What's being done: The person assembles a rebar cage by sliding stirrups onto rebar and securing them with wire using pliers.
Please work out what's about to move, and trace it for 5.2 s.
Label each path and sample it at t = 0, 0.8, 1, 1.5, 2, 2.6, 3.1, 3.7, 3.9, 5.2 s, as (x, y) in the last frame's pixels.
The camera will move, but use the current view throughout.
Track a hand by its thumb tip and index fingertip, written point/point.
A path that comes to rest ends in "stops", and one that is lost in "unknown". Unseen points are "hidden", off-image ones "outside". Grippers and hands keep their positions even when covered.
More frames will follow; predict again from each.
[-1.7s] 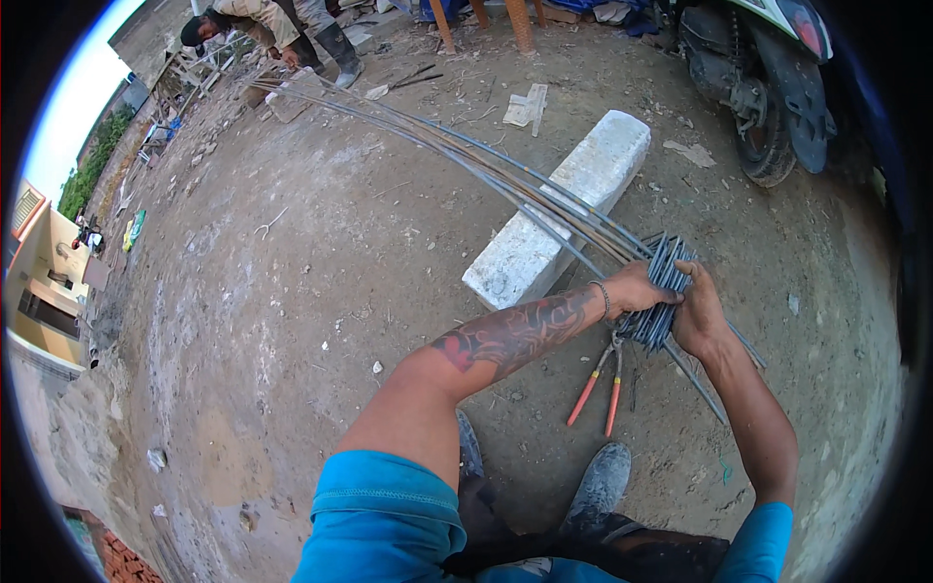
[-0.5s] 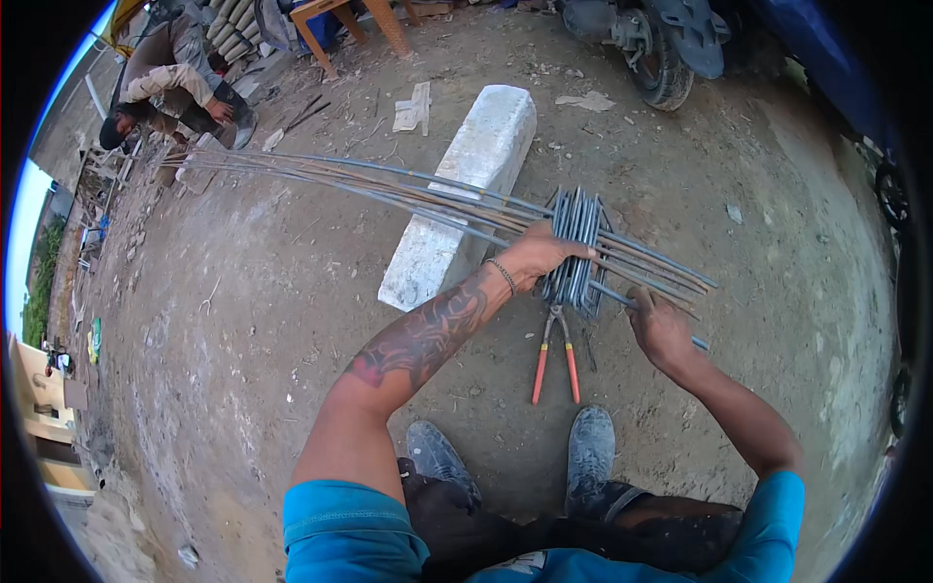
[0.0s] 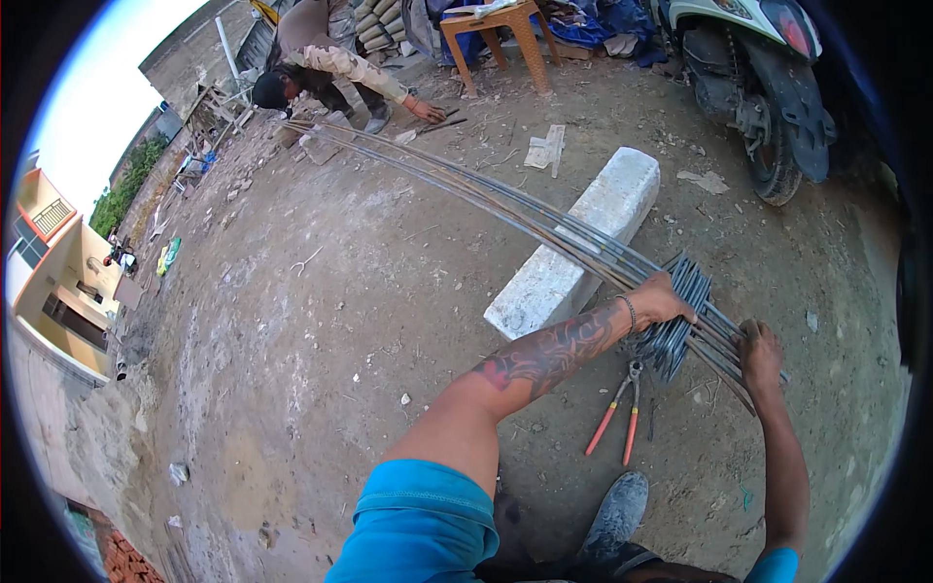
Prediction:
bundle of long steel rebar rods: (525, 216) (530, 222) (528, 223) (532, 223) (534, 226) (543, 224) (583, 249) (596, 258) (597, 259) (534, 227)
left hand: (692, 319)/(667, 295) (690, 310)/(674, 293) (694, 310)/(673, 294) (693, 322)/(662, 299) (692, 324)/(662, 298) (694, 326)/(667, 308) (681, 324)/(664, 307) (682, 321)/(662, 306) (683, 323)/(668, 309) (680, 287)/(669, 296)
right hand: (740, 341)/(747, 331) (740, 330)/(748, 330) (744, 330)/(752, 324) (743, 339)/(748, 334) (740, 334)/(746, 347) (742, 337)/(752, 351) (713, 324)/(716, 325) (754, 318)/(757, 319) (719, 312)/(729, 308) (686, 287)/(672, 291)

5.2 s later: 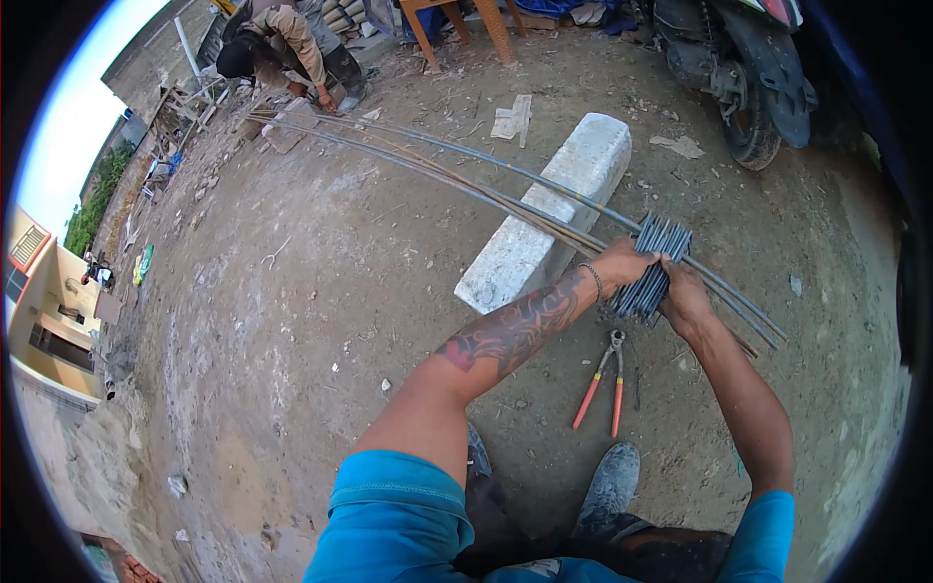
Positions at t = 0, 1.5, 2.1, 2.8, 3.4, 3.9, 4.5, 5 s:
bundle of long steel rebar rods: (503, 200) (533, 215) (556, 227) (531, 212) (509, 195) (494, 193) (495, 192) (535, 214)
large bunch of steel stirrups: (650, 267) (641, 269) (636, 276) (642, 272) (640, 281) (640, 276) (658, 267) (647, 291)
right hand: (666, 255)/(651, 258) (650, 259)/(642, 274) (645, 265)/(638, 279) (650, 264)/(644, 272) (651, 268)/(643, 272) (653, 270)/(648, 275) (663, 268)/(656, 268) (659, 280)/(656, 293)

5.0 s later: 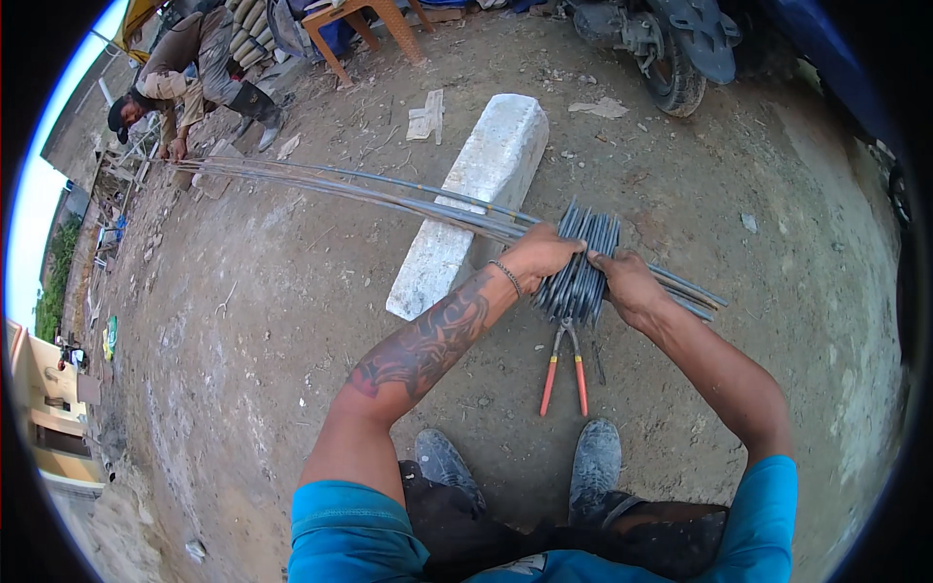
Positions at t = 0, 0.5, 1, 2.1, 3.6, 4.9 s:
bundle of long steel rebar rods: (445, 213) (418, 211) (407, 203) (446, 216) (451, 214) (399, 351)
large bunch of steel stirrups: (579, 264) (575, 262) (581, 263) (565, 263) (518, 250) (497, 238)
left hand: (583, 241)/(578, 254) (578, 240)/(569, 254) (586, 242)/(574, 255) (565, 244)/(557, 260) (539, 251)/(527, 255) (495, 276)/(486, 267)
right hand: (589, 250)/(589, 264) (585, 253)/(584, 262) (593, 255)/(595, 260) (571, 261)/(572, 269) (559, 252)/(549, 263) (525, 297)/(541, 245)

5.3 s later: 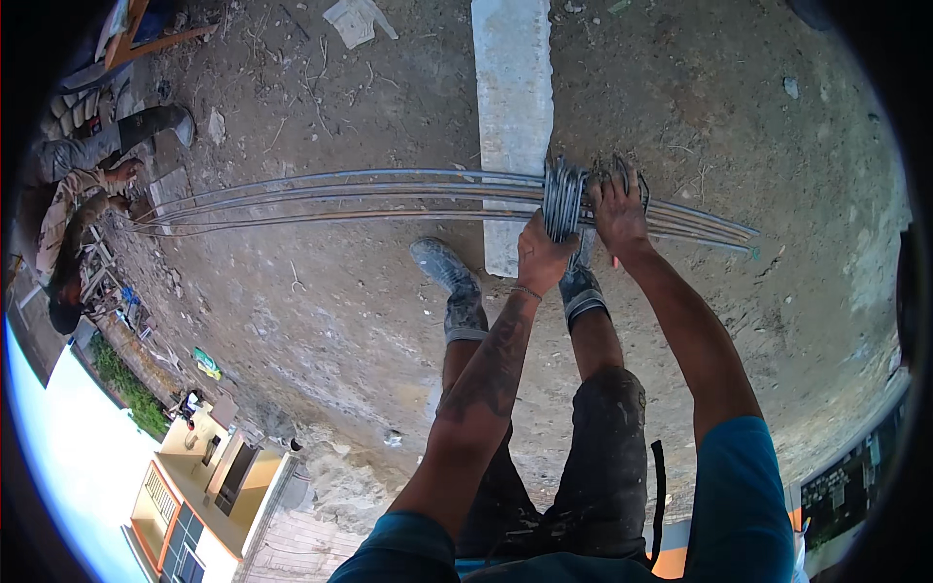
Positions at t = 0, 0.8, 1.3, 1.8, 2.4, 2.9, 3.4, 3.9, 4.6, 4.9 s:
large bunch of steel stirrups: (563, 200) (487, 200) (371, 191) (368, 189) (374, 184) (371, 203) stops
small bunch of steel stirrups: (622, 182) (639, 188) (639, 191) (631, 210) (639, 204) (629, 208) (631, 227) (627, 222) (622, 216) (616, 212)
left hand: (571, 235)/(552, 225) (492, 238)/(473, 225) (387, 212)/(374, 204) (382, 202)/(347, 189) (384, 205)/(347, 192) (485, 219)/(457, 198) (633, 244)/(626, 233) (631, 228)/(630, 213) (615, 212)/(616, 211) (611, 210)/(613, 209)
right hand: (605, 212)/(596, 179) (618, 212)/(610, 187) (621, 210)/(618, 193) (649, 253)/(678, 250) (612, 235)/(627, 226) (614, 234)/(624, 242) (638, 241)/(637, 239) (638, 223)/(638, 225) (637, 210)/(634, 219) (615, 217)/(620, 218)

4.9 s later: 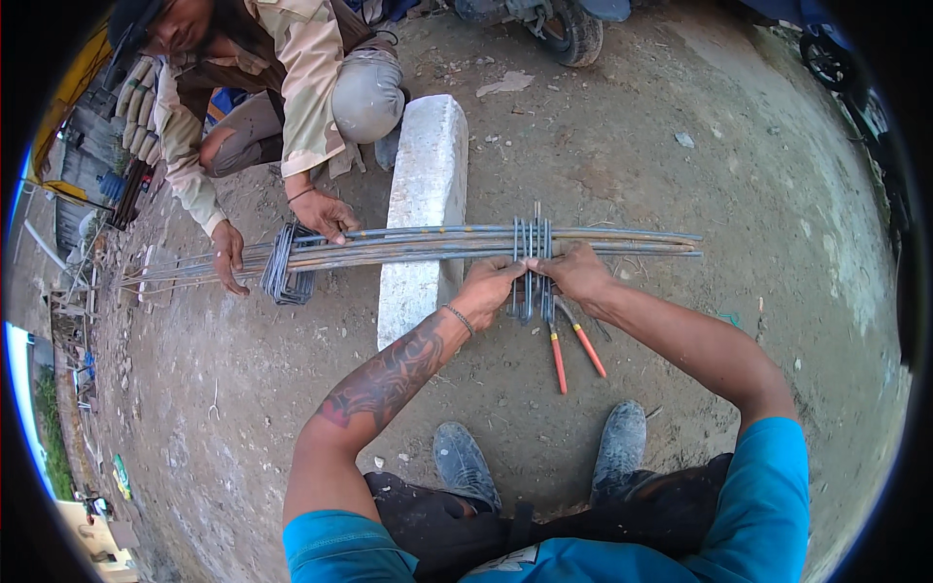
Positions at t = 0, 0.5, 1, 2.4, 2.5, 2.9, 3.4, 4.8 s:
small bunch of steel stirrups: (532, 265) (531, 231) (535, 238) (535, 239) (532, 238) (530, 240) stops
left hand: (524, 258)/(530, 267) (519, 241)/(522, 250) (521, 238)/(504, 236) (516, 247)/(506, 230) (516, 189)/(506, 177) (536, 185)/(528, 190) (538, 183)/(521, 193) (535, 233)/(503, 266)
right hand: (529, 263)/(540, 274) (547, 244)/(550, 255) (538, 238)/(552, 250) (591, 215)/(590, 207) (588, 216)/(587, 208) (589, 219)/(593, 215) (581, 217)/(587, 212) (555, 211)/(554, 190)

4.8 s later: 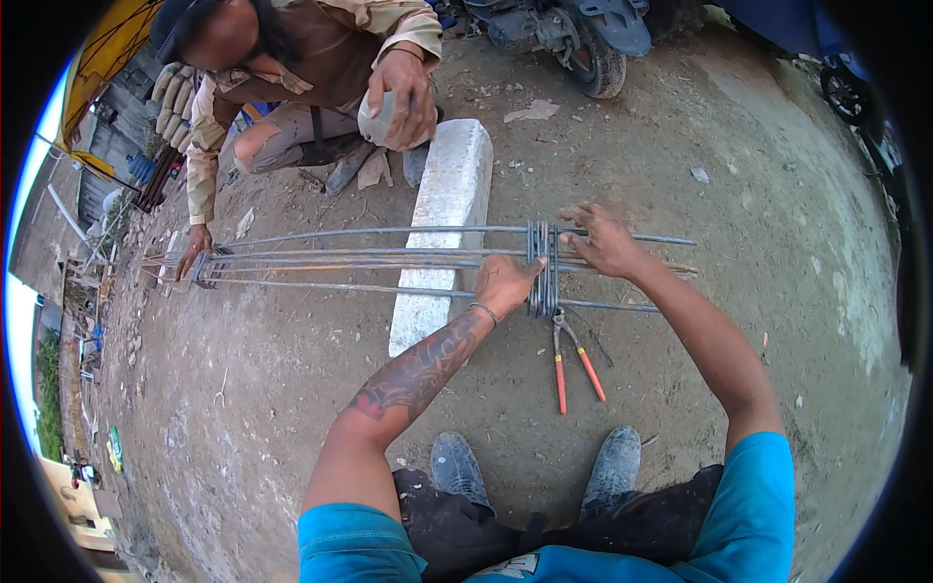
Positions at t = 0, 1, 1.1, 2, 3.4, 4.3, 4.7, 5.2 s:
bundle of long steel rebar rods: (418, 259) (418, 259) (418, 259) (455, 256) (470, 257) (470, 257) (476, 260) (481, 258)
small bunch of steel stirrups: (542, 268) (547, 248) (546, 250) (540, 252) (576, 261) (591, 262) (589, 272) (589, 272)
left hand: (545, 256)/(513, 285) (549, 275)/(539, 266) (559, 274)/(552, 264) (552, 287)/(543, 271) (568, 286)/(547, 285) (552, 293)/(538, 277) (567, 278)/(570, 262) (576, 275)/(580, 264)
right hand: (565, 235)/(567, 216) (554, 269)/(567, 263) (560, 273)/(572, 268) (680, 304)/(671, 309) (597, 282)/(611, 271) (607, 282)/(627, 267) (683, 299)/(673, 304) (669, 296)/(660, 301)

